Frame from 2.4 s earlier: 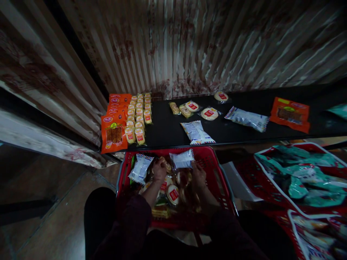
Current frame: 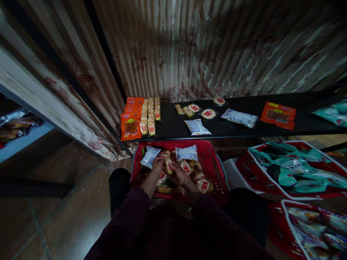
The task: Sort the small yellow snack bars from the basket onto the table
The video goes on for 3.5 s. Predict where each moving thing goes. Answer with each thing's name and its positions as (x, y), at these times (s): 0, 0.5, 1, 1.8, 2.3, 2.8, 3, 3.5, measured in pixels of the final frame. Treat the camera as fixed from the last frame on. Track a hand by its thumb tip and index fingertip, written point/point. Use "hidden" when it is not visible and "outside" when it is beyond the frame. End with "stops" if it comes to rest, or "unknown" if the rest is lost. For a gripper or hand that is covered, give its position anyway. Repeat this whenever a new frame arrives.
small yellow snack bar: (169, 166) (169, 163) (166, 160) (167, 159) (167, 158) (165, 159) stops
left hand: (165, 159)/(164, 159) (170, 164)/(168, 162) (165, 161)/(163, 160) (164, 162)/(164, 161) (167, 163)/(167, 160) (168, 162)/(167, 159) (168, 162)/(167, 159) (165, 163)/(165, 160)

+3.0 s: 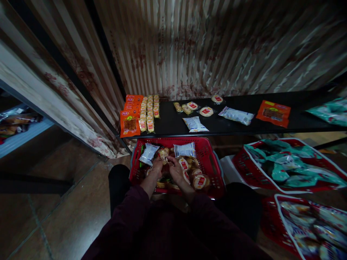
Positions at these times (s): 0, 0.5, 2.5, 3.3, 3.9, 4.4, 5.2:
small yellow snack bar: (164, 155) (164, 157) (168, 158) (168, 155) (167, 148) (168, 139) (163, 124)
left hand: (166, 159)/(165, 155) (164, 160)/(164, 156) (167, 162)/(166, 158) (170, 160)/(167, 155) (166, 154)/(165, 151) (163, 146)/(165, 143) (159, 132)/(161, 129)
right hand: (169, 164)/(167, 158) (168, 162)/(165, 158) (172, 161)/(171, 160) (170, 158)/(170, 157) (168, 153)/(169, 149) (169, 145)/(169, 141) (165, 129)/(167, 124)

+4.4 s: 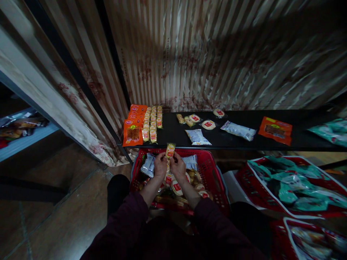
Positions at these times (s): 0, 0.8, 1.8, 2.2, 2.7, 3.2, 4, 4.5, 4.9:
small yellow snack bar: (170, 151) (166, 135) (161, 128) stops
left hand: (165, 158)/(167, 154) (161, 143)/(164, 140) (164, 135)/(163, 132) (165, 134)/(163, 130) (165, 133)/(163, 130) (165, 133)/(164, 129) (166, 133)/(165, 129) stops
right hand: (171, 157)/(171, 152) (168, 141)/(169, 136) (164, 132)/(164, 128) (165, 132)/(163, 128) (165, 131)/(163, 129) (165, 132)/(163, 130) stops

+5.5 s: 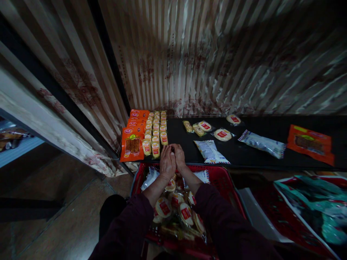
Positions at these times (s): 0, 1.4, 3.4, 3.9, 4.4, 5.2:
white snack packet with striped ends: (198, 178) (198, 178) (175, 175) (175, 182) stops
small yellow snack bar: hidden hidden (195, 182) (189, 189) (186, 191) (177, 202)
left hand: (172, 153)/(172, 147) (179, 210)/(181, 206) (183, 189)/(182, 182) (173, 188)/(172, 185) (173, 198)/(169, 191) (173, 203)/(173, 201)

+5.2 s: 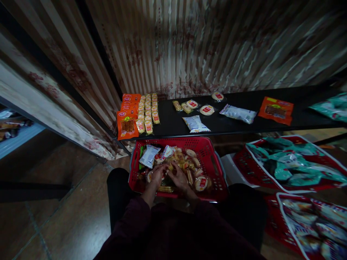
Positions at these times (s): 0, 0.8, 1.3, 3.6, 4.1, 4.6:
right hand: (168, 171)/(170, 163) (176, 165)/(172, 164) unknown

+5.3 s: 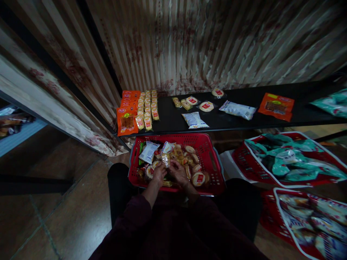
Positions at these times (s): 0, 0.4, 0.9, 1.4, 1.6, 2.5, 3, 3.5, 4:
small yellow snack bar: (166, 160) (166, 160) (167, 160) (169, 159) (169, 160) (170, 160) (171, 159) (168, 152) (167, 145)
left hand: (165, 163)/(165, 161) (166, 164)/(165, 161) (166, 163)/(165, 160) (168, 165)/(166, 160) (169, 166)/(166, 161) (169, 166)/(167, 161) (169, 165)/(167, 160) (168, 158)/(165, 153) (165, 152)/(164, 146)

